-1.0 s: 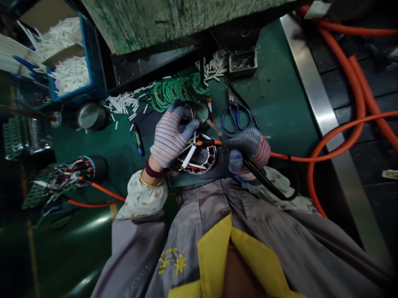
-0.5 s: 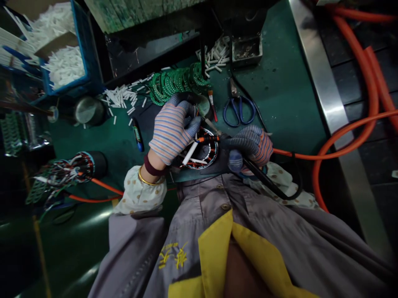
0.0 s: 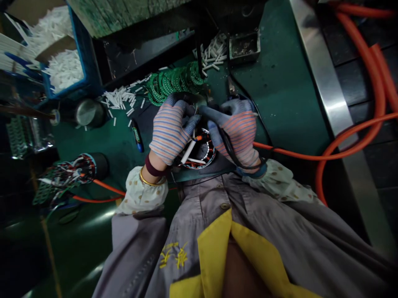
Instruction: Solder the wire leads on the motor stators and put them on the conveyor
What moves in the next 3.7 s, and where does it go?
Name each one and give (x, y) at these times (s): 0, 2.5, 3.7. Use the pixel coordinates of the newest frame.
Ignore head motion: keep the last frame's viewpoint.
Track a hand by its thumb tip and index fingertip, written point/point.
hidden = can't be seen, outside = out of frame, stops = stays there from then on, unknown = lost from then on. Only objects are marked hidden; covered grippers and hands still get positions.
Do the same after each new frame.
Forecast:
black corded soldering iron: (218, 127) (231, 143) hidden
right hand: (207, 125)/(205, 110) (219, 152)/(212, 143) unknown

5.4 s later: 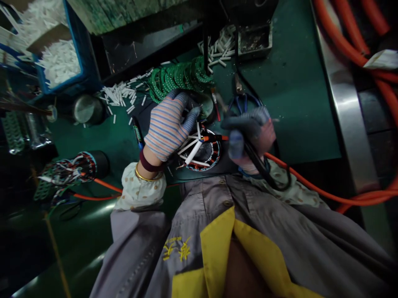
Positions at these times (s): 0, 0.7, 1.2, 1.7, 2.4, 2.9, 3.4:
black corded soldering iron: (238, 127) (235, 143) (237, 136) (234, 135) (232, 139) (240, 107) (250, 70)
right hand: (216, 134)/(214, 128) (228, 152)/(213, 140) (221, 139)/(211, 129) (210, 138)/(209, 129) (221, 147)/(212, 141) unknown

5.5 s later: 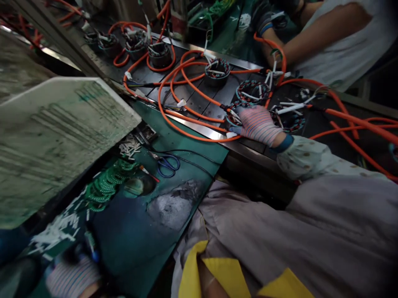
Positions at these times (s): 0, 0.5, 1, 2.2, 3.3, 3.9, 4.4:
motor stator with orange cable: (239, 118) (210, 152) (175, 215) (180, 206) (175, 215) (163, 227) (165, 223)
left hand: (93, 250)/(83, 275) (75, 243)/(76, 243) (68, 247)/(71, 249) (140, 192)/(147, 184) (151, 189)/(149, 191) (116, 209)/(131, 195) (115, 211)/(119, 201)
right hand: (227, 127)/(236, 118) (209, 145)/(196, 143) (183, 196)/(172, 195) (186, 189)/(179, 184) (155, 190)/(177, 183) (130, 222)/(146, 216) (137, 209)/(150, 203)

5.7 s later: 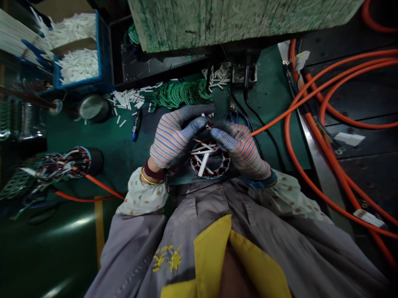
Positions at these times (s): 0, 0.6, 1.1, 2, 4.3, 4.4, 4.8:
left hand: (218, 119)/(212, 115) (216, 123)/(211, 113) (217, 122)/(209, 116) (213, 127)/(203, 122) unknown
right hand: (204, 129)/(206, 139) (207, 130)/(215, 143) (205, 135)/(205, 143) (202, 135)/(204, 142) unknown

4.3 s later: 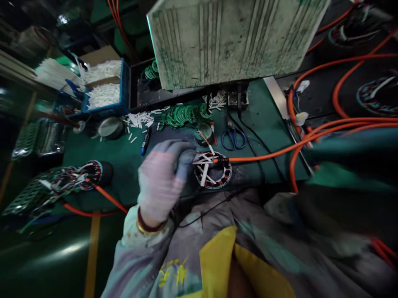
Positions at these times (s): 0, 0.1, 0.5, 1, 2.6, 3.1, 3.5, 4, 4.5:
black corded soldering iron: (239, 99) (239, 99) (239, 99) (239, 99) (259, 103) (220, 145) (224, 151) (230, 162) (231, 161)

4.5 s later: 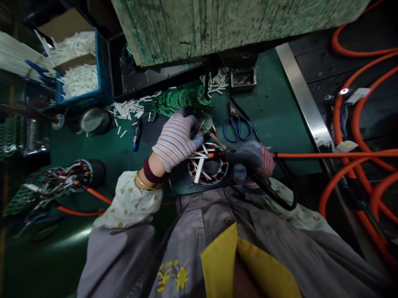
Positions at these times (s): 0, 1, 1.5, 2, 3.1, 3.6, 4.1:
black corded soldering iron: (236, 160) (218, 140) (221, 133) hidden (221, 136) (219, 136) (236, 148)
right hand: (230, 166)/(221, 159) (206, 135)/(199, 124) (208, 129)/(200, 126) unknown

